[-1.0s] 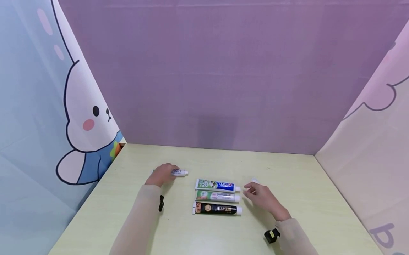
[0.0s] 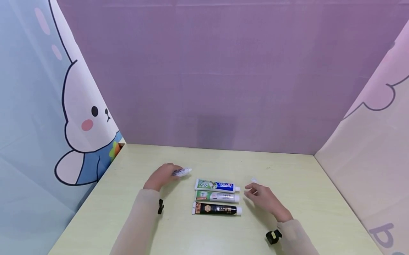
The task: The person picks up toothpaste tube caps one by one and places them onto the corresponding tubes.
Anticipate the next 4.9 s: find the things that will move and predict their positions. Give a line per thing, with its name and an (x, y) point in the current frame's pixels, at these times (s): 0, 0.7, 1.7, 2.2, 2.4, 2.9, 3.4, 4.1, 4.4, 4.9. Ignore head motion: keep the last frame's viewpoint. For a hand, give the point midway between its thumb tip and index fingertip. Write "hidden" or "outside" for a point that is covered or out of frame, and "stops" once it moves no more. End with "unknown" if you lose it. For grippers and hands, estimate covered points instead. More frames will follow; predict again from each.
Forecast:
green and white toothpaste tube: (178, 173) (186, 174) (192, 177) (194, 178) (194, 178) (195, 178) (197, 179) (202, 180) (205, 181) (209, 182)
small white toothpaste cap: (254, 181) (254, 181) (254, 180) (254, 180) (254, 181) (255, 182) (255, 184) (245, 183) (240, 184) (233, 185)
left hand: (179, 175) (188, 177) (194, 181) (196, 181) (196, 181) (196, 182) (198, 181) (203, 182) (206, 183) (210, 184)
right hand: (244, 192) (246, 190) (252, 180) (252, 181) (252, 182) (253, 183) (253, 185) (243, 184) (237, 185) (232, 187)

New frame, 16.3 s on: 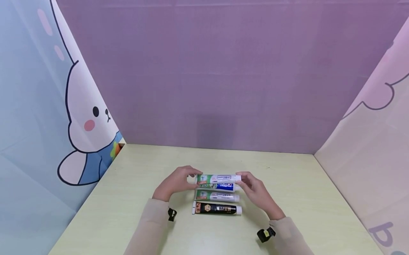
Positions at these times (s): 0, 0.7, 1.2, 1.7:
left hand: (199, 181) (200, 174) stops

